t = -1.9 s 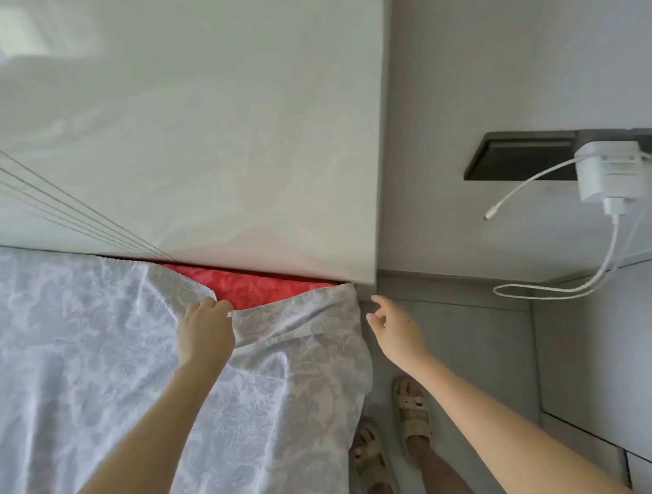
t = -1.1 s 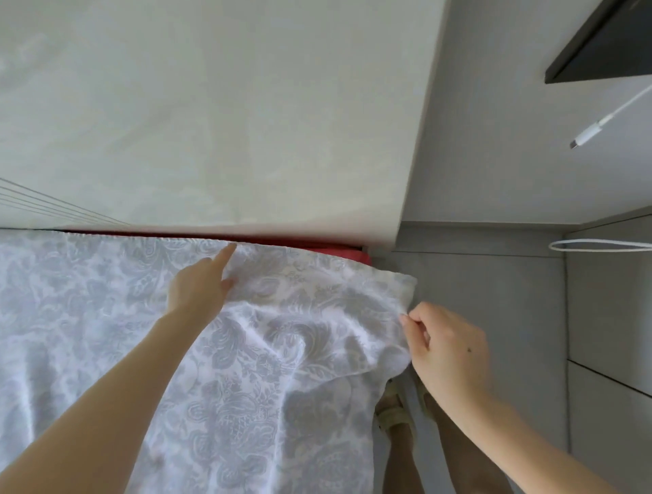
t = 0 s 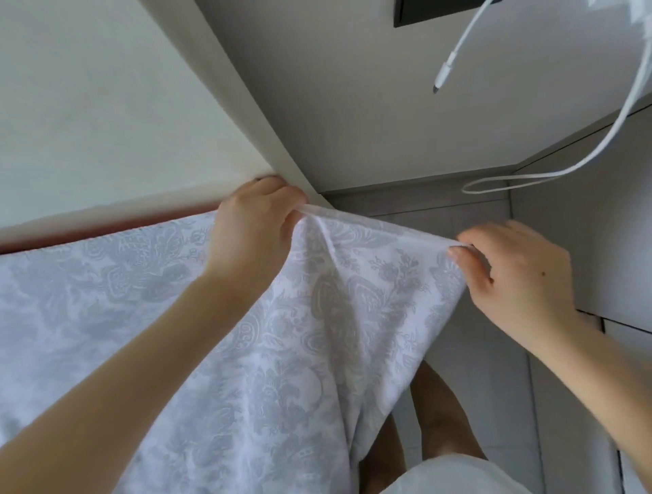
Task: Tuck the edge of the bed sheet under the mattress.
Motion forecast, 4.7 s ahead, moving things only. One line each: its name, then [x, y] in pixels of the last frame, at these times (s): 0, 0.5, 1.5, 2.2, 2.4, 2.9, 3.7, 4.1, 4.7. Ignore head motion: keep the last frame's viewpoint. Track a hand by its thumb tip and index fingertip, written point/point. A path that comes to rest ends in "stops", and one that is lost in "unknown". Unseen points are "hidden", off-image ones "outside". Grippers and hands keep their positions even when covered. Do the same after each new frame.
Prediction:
grey floral bed sheet: [244, 351] [225, 387] [274, 455] outside outside [129, 396] [107, 342] [133, 371] [188, 385]
left hand: [291, 209]/[295, 211] [393, 335]/[369, 325] [417, 348]/[407, 362] [287, 365]/[281, 350] [215, 366]/[229, 380] [131, 264]/[140, 278] [132, 249]/[124, 243] [182, 261]/[169, 243] outside
right hand: [463, 240]/[466, 253] [413, 240]/[438, 255] [421, 413]/[454, 450] [410, 323]/[415, 291] [346, 287]/[346, 265] [286, 237]/[292, 247] [303, 227]/[302, 233] [293, 265]/[297, 242] outside/[292, 481]

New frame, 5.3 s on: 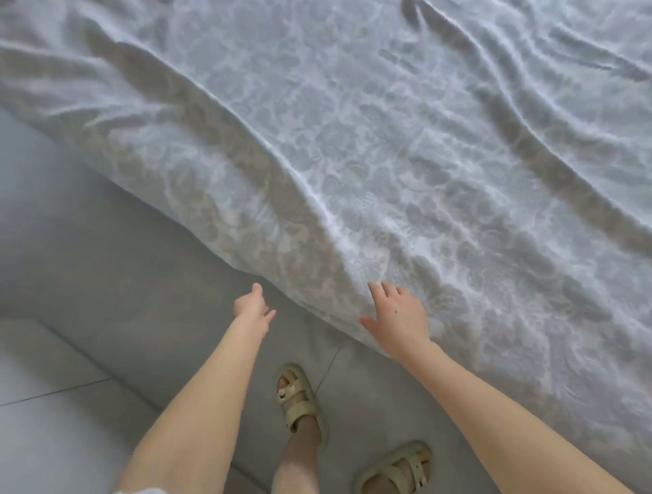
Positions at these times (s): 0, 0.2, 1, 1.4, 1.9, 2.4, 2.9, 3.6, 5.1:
grey floral bed sheet: [407, 173] [407, 173] [270, 121] [192, 76] [176, 75] [80, 46] [112, 60] [53, 21] outside
left hand: [260, 285]/[256, 295] [227, 259]/[227, 271] [107, 227]/[103, 237] [117, 208]/[120, 210] [110, 183]/[107, 189] [6, 161]/[12, 172] [53, 132]/[70, 143] outside outside
right hand: [358, 309]/[368, 277] [316, 277]/[332, 239] [299, 240]/[308, 231] [162, 177]/[175, 143] [179, 173]/[186, 166] [72, 114]/[86, 106] [62, 111]/[66, 84] [38, 82]/[55, 79] outside

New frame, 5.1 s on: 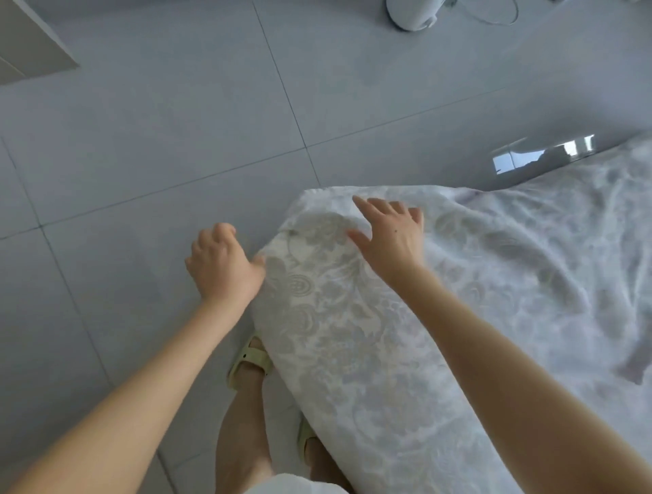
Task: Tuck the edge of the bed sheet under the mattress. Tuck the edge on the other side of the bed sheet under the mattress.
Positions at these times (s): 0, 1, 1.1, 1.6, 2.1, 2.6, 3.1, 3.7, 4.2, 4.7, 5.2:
grey floral bed sheet: [469, 326] [482, 324] [483, 323] [562, 375] [562, 375] [562, 375] [562, 375] [562, 375] outside outside outside
left hand: [257, 254]/[233, 237] [297, 221]/[291, 223] [295, 235]/[279, 228] [457, 347]/[477, 321] outside outside outside outside outside outside outside
right hand: [351, 224]/[355, 199] [472, 195]/[463, 201] [446, 211]/[438, 215] [488, 389]/[501, 375] outside outside outside outside outside outside outside

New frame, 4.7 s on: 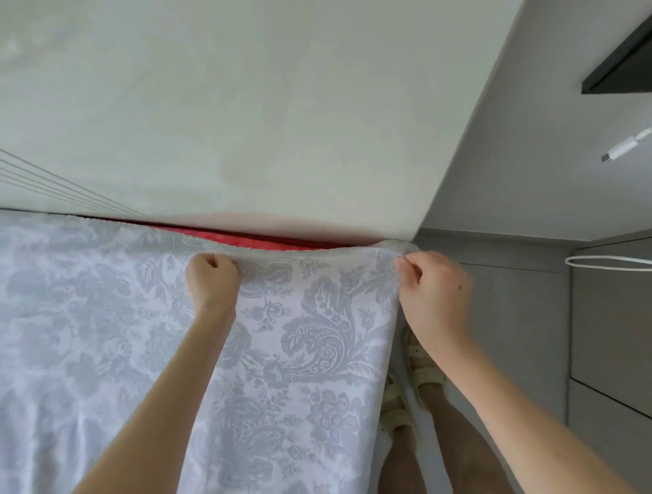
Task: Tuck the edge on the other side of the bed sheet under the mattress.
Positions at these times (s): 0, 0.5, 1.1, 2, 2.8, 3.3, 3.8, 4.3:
grey floral bed sheet: [194, 351] [210, 346] [229, 332] [227, 343] [170, 387] [178, 376] [195, 388] [176, 421]
red mattress: [255, 242] hidden hidden hidden [138, 241] [155, 236] [177, 243] [124, 266]
left hand: [217, 270]/[229, 269] [245, 239]/[245, 233] [230, 236]/[233, 238] [283, 246]/[281, 238] [289, 218]/[295, 251] [283, 220]/[287, 248] [291, 241]/[306, 259] [258, 235]/[283, 263]
right hand: [407, 258]/[409, 279] [392, 258]/[395, 280] [390, 253]/[383, 268] [337, 255]/[343, 244] [284, 276]/[290, 256] [351, 241]/[352, 259] [391, 274]/[385, 271] [275, 301]/[278, 277]

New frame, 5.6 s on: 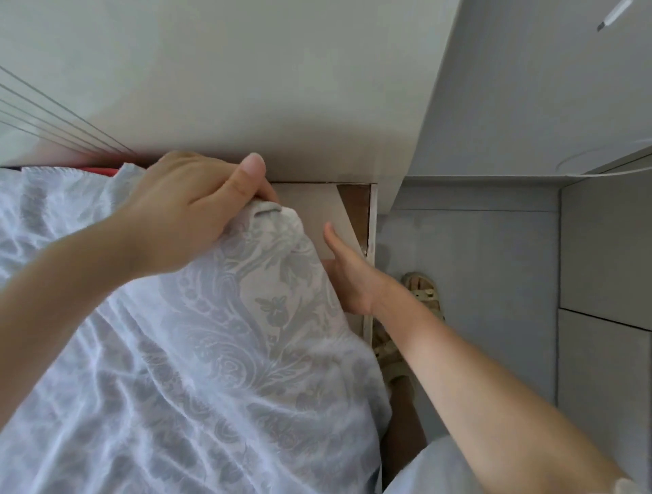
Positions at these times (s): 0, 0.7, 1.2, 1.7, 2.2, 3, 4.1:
grey floral bed sheet: [204, 341] [255, 306] [274, 303] [268, 298] [263, 296] [295, 307] [283, 344]
red mattress: [102, 171] [266, 162] hidden hidden hidden hidden hidden
left hand: [257, 147]/[282, 204] [360, 147]/[338, 177] [375, 164]/[363, 179] [311, 146]/[298, 175] [295, 181]/[293, 190] [398, 249]/[371, 235] [405, 298]/[386, 295]
right hand: [326, 220]/[280, 267] [368, 186]/[326, 216] [405, 186]/[366, 207] [387, 180]/[358, 193] [352, 187]/[346, 183] [383, 284]/[371, 277] [405, 330]/[392, 324]

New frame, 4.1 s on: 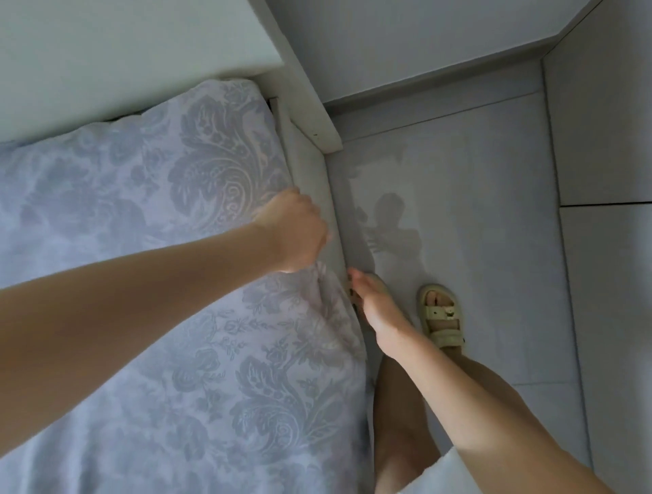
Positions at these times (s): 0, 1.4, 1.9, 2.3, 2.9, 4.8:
grey floral bed sheet: [188, 321] [209, 341] [213, 388] [217, 363] [225, 387] outside
left hand: [330, 230]/[312, 233] [349, 324]/[327, 313] [357, 331]/[315, 345] [356, 373]/[319, 354] [372, 372]/[340, 354] [367, 444]/[330, 446]
right hand: [353, 270]/[341, 267] [336, 375]/[340, 357] [330, 350]/[293, 362] [379, 394]/[351, 388] [381, 389]/[322, 405] outside

